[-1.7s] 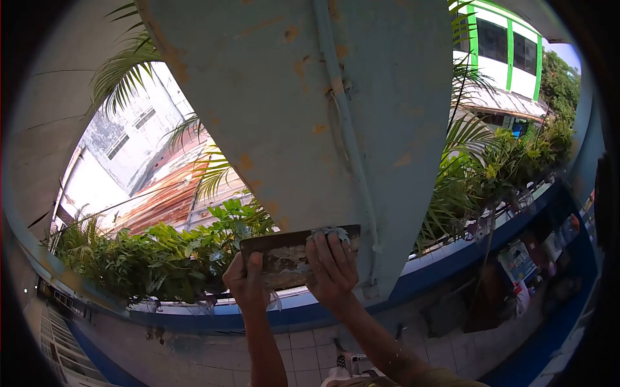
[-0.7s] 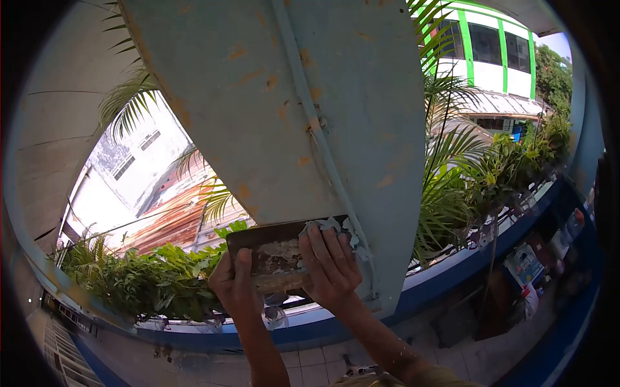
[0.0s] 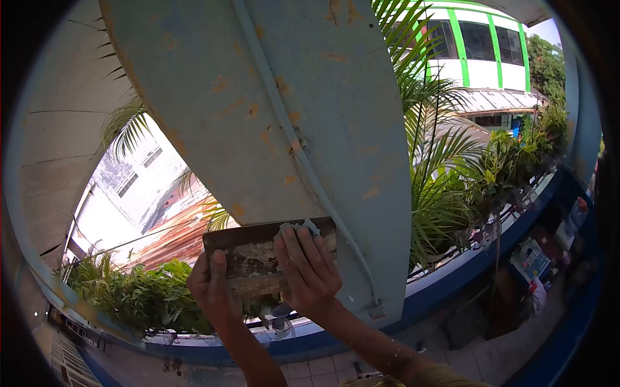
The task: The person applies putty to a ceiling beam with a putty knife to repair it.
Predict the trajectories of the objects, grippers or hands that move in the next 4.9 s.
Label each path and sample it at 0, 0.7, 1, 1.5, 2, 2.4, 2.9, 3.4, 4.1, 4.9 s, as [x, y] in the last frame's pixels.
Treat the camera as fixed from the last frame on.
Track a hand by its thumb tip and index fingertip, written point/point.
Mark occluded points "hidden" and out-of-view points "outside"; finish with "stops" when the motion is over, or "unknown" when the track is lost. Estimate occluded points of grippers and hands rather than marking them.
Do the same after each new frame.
wide rectangular metal putty scraper: [271, 258] [312, 333] [295, 344] [300, 348] [309, 357] [313, 363] [329, 352] [325, 320] [329, 307] [326, 307]
left hand: [220, 255]/[227, 252] [299, 337]/[288, 324] [283, 344]/[269, 330] [283, 349]/[273, 335] [290, 358]/[284, 346] [296, 364]/[292, 352] [314, 353]/[309, 338] [299, 331]/[296, 320] [307, 307]/[309, 306] [302, 306]/[303, 305]
right hand: [293, 268]/[282, 243] [317, 364]/[317, 327] [347, 364]/[342, 336] [345, 357]/[338, 334] [390, 317]/[398, 300] [366, 334]/[371, 317] [356, 360]/[352, 333] [338, 329]/[321, 313] [360, 288]/[365, 302] [356, 286]/[361, 301]

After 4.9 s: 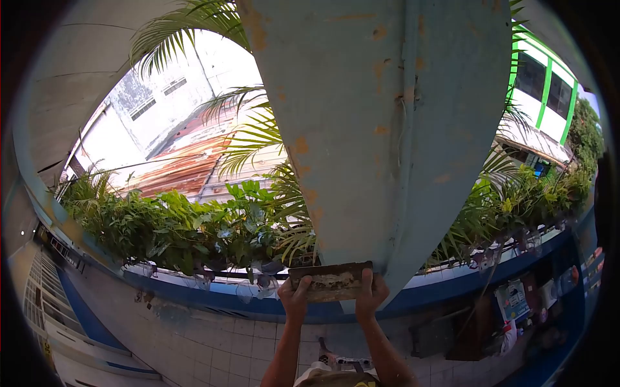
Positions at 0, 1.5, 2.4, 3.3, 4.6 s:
wide rectangular metal putty scraper: [331, 282] [314, 278] [309, 269] [316, 269] [325, 261]
left hand: [307, 274]/[307, 272] [290, 272]/[291, 271] [280, 260]/[280, 259] [288, 261]/[287, 262] [293, 249]/[293, 248]
right hand: [369, 268]/[368, 285] [353, 263]/[357, 284] [351, 254]/[354, 278] [359, 258]/[359, 280] [371, 237]/[371, 262]

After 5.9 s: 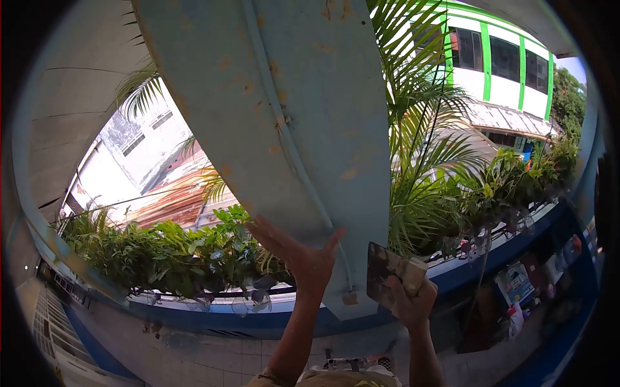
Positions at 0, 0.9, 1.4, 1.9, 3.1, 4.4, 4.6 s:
wide rectangular metal putty scraper: [393, 278] [379, 232] [388, 211] [383, 201] [373, 173] [370, 184] [378, 187]
left hand: [335, 231]/[261, 215] [329, 229]/[265, 217] [320, 231]/[265, 220] [320, 230]/[261, 222] [322, 233]/[258, 229] stops
right hand: [390, 279]/[397, 272] [377, 230]/[383, 223] [386, 210]/[395, 201] [377, 197]/[388, 186] [371, 166]/[379, 154] [369, 180]/[376, 164] [366, 182]/[373, 168]

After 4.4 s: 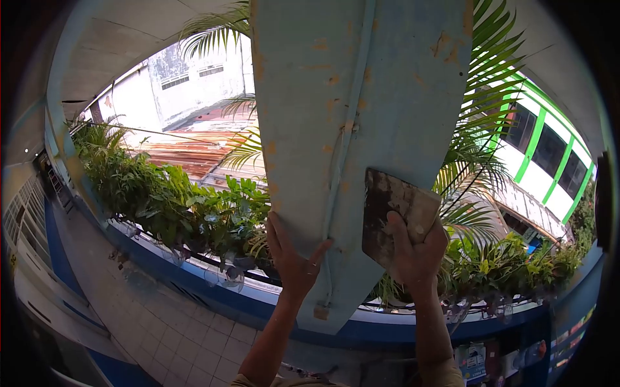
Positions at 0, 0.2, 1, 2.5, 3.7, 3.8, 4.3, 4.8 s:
wide rectangular metal putty scraper: [398, 219] [405, 225] [381, 264] [380, 267] [390, 242] [394, 234] [396, 231] [410, 201]
left hand: [328, 239]/[272, 212] [330, 241]/[273, 212] [331, 243]/[286, 212] [345, 271]/[351, 256] [341, 244]/[359, 230] [343, 242]/[360, 227] [349, 222]/[366, 206] [363, 204]/[372, 187]
right hand: [399, 215]/[411, 203] [396, 215]/[406, 205] [358, 271]/[353, 253] [347, 269]/[350, 260] [349, 250]/[353, 250] [352, 244]/[357, 244] [360, 233]/[366, 239] [373, 212]/[377, 204]

